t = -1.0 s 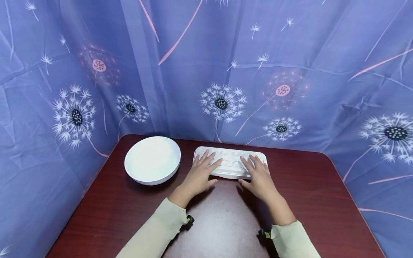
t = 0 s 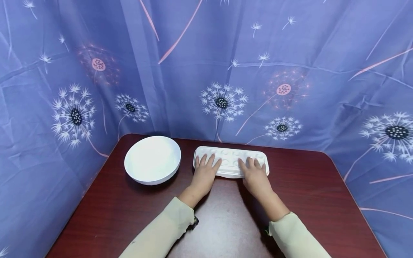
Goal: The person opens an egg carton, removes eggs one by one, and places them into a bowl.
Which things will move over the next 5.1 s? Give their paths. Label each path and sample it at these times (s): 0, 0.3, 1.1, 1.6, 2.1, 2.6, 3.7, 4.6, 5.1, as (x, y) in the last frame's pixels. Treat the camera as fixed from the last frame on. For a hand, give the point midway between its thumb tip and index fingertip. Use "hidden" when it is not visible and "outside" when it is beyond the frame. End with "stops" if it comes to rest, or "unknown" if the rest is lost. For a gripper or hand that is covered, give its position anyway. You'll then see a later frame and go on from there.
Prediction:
left hand: (218, 166) (218, 164) (221, 157) (221, 160) (221, 162) (220, 162) (221, 163) (218, 168) (214, 160)

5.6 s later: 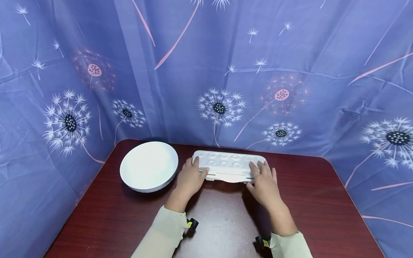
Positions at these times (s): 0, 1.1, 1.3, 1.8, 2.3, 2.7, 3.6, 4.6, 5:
left hand: (204, 162) (199, 161) (198, 159) (196, 156) (196, 156) (197, 155) (199, 155) (198, 157) (202, 160)
right hand: (252, 173) (269, 169) (270, 166) (273, 163) (273, 163) (272, 163) (271, 164) stops

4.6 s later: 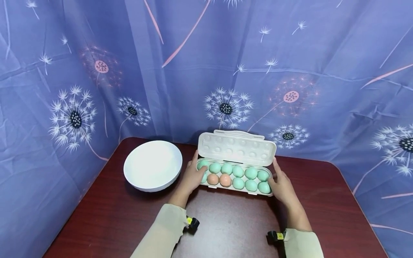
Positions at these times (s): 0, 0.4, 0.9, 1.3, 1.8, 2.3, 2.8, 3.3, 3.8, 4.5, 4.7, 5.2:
green egg: (204, 178) (204, 178) (204, 178) (203, 177) (203, 176) (204, 174) (197, 165) (180, 154) (162, 154) (158, 165) (158, 166) (160, 168)
left hand: (203, 158) (207, 161) (210, 173) (208, 176) (208, 175) (207, 173) (203, 162) (185, 152) (166, 152) (162, 165) (161, 167) (164, 169)

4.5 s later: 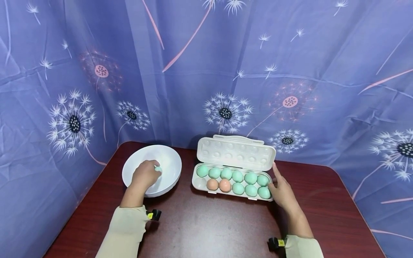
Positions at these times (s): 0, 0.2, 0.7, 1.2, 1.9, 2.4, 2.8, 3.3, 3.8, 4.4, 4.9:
green egg: (157, 169) (157, 170) (159, 173) (161, 173) (161, 177) stops
left hand: (161, 170) (161, 171) (163, 173) (164, 173) (170, 162) (184, 163) (197, 170) (210, 180) (215, 183) stops

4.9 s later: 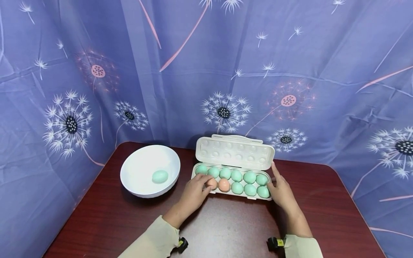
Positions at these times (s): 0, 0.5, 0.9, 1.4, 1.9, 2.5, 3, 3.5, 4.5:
brown egg: (212, 184) (210, 178) (207, 173) (197, 163) (183, 156) (171, 154) (170, 161) (170, 165) (169, 169)
left hand: (215, 182) (214, 177) (211, 173) (200, 163) (185, 155) (174, 153) (174, 159) (174, 163) (174, 166)

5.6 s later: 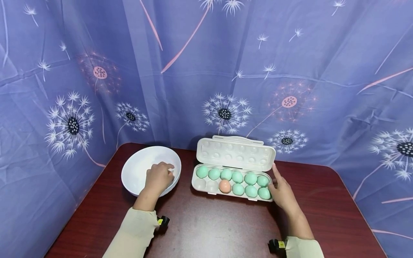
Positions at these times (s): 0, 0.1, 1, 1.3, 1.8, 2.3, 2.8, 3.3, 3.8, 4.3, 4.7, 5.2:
green egg: (203, 172) (203, 172) (203, 172) (203, 172) (205, 173) (205, 172) (205, 172) (202, 166) (190, 163) (178, 160) (167, 161) (165, 170)
left hand: (175, 171) (176, 170) (200, 164) (207, 169) (209, 172) (208, 171) (208, 172) (207, 166) (195, 162) (182, 159) (172, 159) (170, 169)

